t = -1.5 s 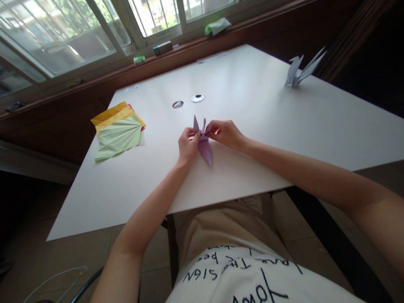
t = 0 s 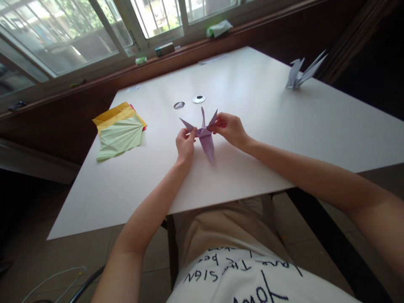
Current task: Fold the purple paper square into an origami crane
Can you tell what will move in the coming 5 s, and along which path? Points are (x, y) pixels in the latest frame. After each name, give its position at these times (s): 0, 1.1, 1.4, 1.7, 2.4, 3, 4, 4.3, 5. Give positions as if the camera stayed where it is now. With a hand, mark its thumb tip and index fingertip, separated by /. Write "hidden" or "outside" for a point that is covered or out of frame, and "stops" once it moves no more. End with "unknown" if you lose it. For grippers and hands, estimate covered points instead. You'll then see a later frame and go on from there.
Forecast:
right hand: (205, 128)/(211, 126) (206, 127)/(212, 125) (206, 128)/(212, 126) (206, 129)/(212, 127) (205, 130)/(212, 127) (206, 132)/(209, 130) (206, 133)/(208, 134) stops

